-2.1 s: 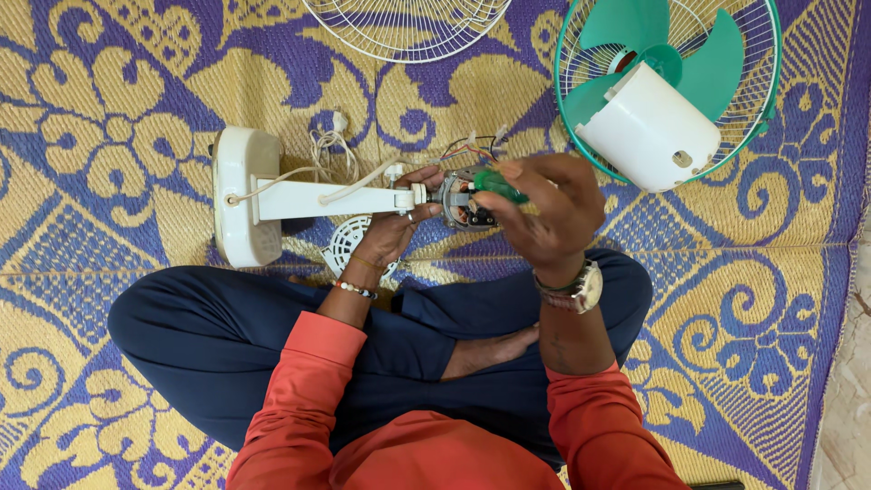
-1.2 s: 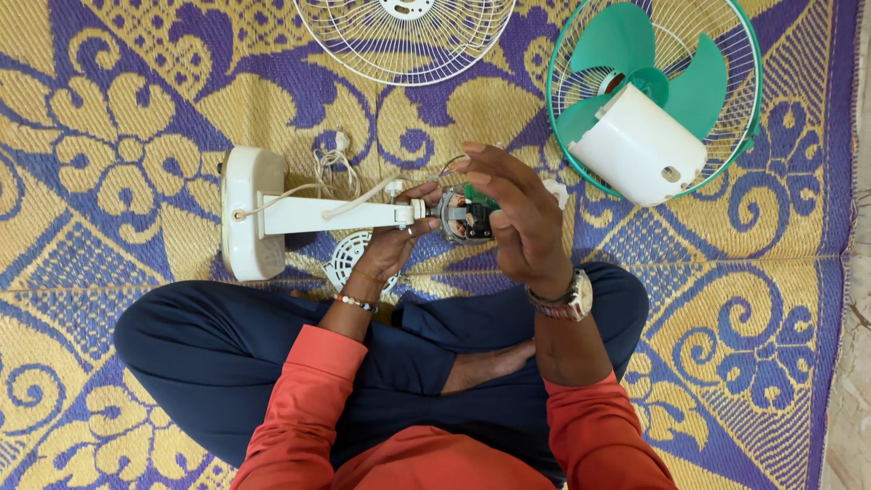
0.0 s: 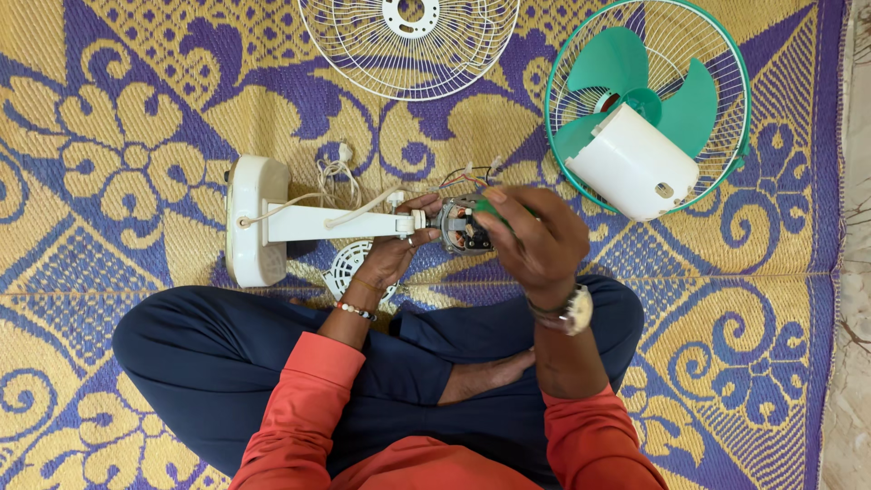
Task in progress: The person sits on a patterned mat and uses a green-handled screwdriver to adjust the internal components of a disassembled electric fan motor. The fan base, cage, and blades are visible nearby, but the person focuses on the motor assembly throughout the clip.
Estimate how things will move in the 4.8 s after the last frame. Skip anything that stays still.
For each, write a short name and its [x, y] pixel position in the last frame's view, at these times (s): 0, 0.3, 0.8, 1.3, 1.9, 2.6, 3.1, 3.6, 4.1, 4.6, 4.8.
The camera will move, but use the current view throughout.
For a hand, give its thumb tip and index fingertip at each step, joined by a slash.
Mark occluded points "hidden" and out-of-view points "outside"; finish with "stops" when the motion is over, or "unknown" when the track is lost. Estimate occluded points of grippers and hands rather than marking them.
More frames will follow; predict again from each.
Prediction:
right hand: [477, 218]/[490, 188] [513, 217]/[518, 171] [493, 220]/[507, 182] [470, 224]/[491, 190] [469, 234]/[490, 191] [467, 231]/[491, 190] [474, 207]/[493, 180] [480, 205]/[477, 178] [495, 200]/[509, 180] [502, 197]/[507, 174] [501, 207]/[499, 177]

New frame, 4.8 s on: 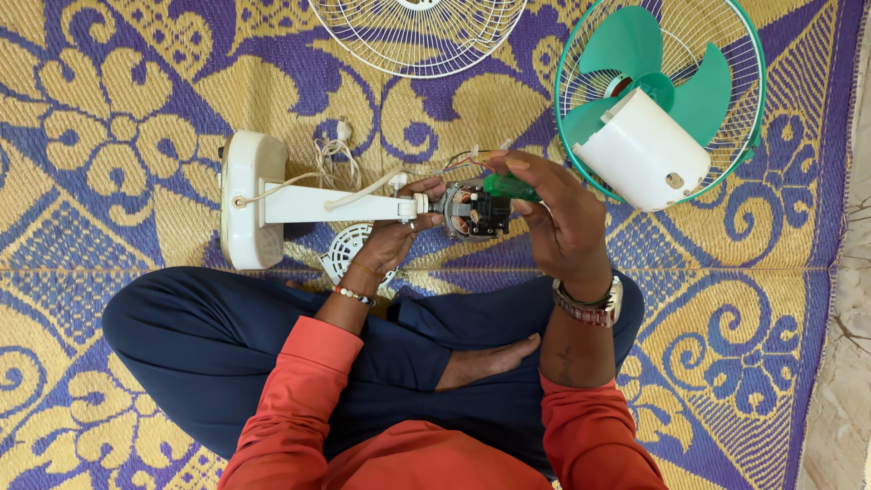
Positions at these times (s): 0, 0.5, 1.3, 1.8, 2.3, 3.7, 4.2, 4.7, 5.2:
right hand: [513, 195]/[513, 163] [483, 191]/[519, 154] [484, 193]/[517, 168] [497, 191]/[520, 166] [488, 188]/[510, 156] [486, 195]/[505, 162] [491, 189]/[528, 154] [489, 187]/[524, 153] [492, 189]/[524, 164]

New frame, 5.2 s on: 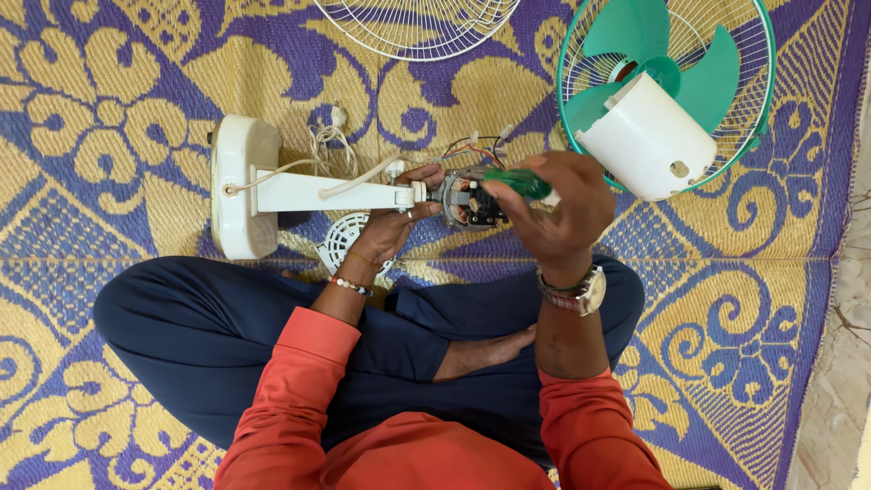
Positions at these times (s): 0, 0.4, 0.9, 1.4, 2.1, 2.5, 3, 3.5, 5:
right hand: [492, 178]/[527, 153] [490, 195]/[515, 170] [493, 190]/[523, 159] [476, 200]/[509, 151] [503, 204]/[520, 168] [523, 207]/[515, 172] [499, 209]/[507, 168] [501, 201]/[526, 158] [492, 183]/[544, 164]

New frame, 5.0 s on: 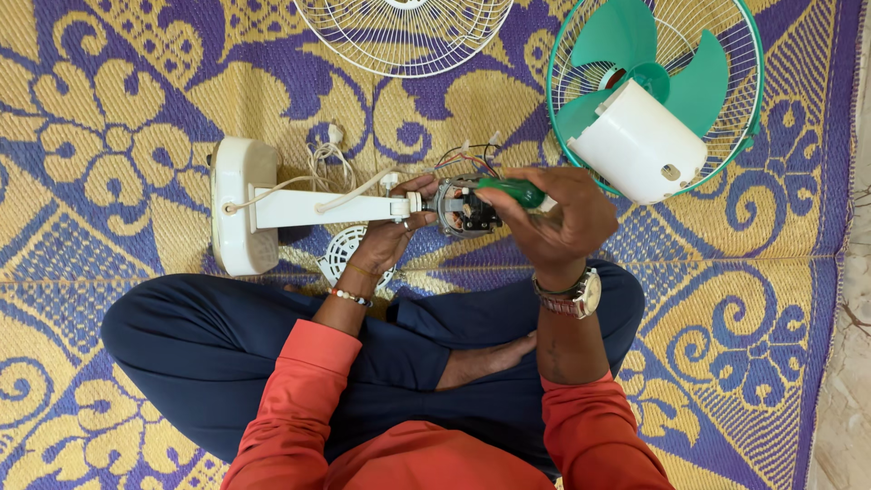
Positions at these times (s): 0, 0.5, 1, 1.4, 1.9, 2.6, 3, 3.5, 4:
green-handled screwdriver: [498, 189] [496, 190] [482, 191] [507, 176] [493, 181] [487, 178] [470, 179] [460, 182] [459, 174]
white fan stand with exposed motor: [335, 208] [336, 205] [336, 204] [337, 207] [337, 206] [336, 204] [339, 195] stops
right hand: [479, 193]/[529, 173] [537, 205]/[498, 184] [470, 202]/[495, 170] [502, 183]/[525, 151] [489, 185]/[505, 154] [504, 194]/[498, 159] [497, 147]/[465, 106] [533, 131]/[492, 177] [536, 95]/[505, 159]

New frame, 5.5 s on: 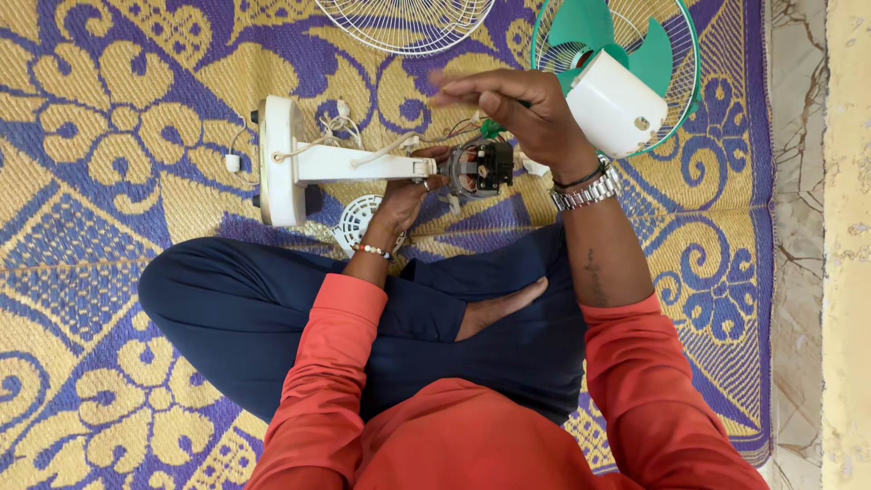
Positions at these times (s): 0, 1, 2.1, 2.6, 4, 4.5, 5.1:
right hand: [485, 99]/[456, 92] [507, 63]/[501, 124] [554, 62]/[535, 118] [562, 75]/[542, 128] [538, 81]/[538, 137] [550, 84]/[543, 140] [555, 75]/[549, 130]

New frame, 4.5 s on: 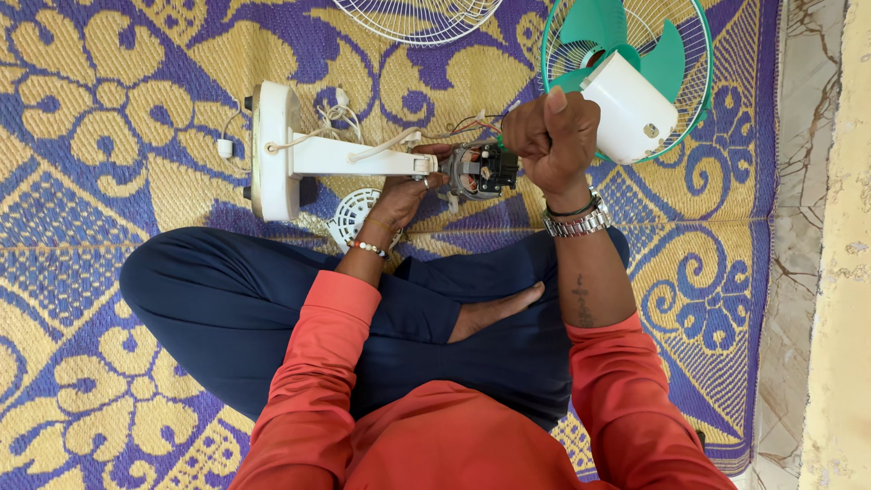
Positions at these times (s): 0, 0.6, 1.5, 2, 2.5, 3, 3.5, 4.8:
green-handled screwdriver: [502, 139] [504, 137] [496, 142] [499, 143] [519, 207] [528, 210] [526, 213] [520, 223]
left hand: [444, 182]/[445, 151] [444, 181]/[444, 151] [441, 183]/[443, 151] [439, 181]/[440, 150] [437, 173]/[439, 154] [444, 169]/[439, 175] [444, 172]/[440, 177] [442, 203]/[441, 192]
right hand: [562, 96]/[551, 151] [568, 87]/[557, 142] [570, 86]/[536, 137] [583, 81]/[547, 132] [587, 183]/[562, 217] [578, 198]/[556, 228] [568, 230]/[569, 234] [501, 230]/[534, 185]

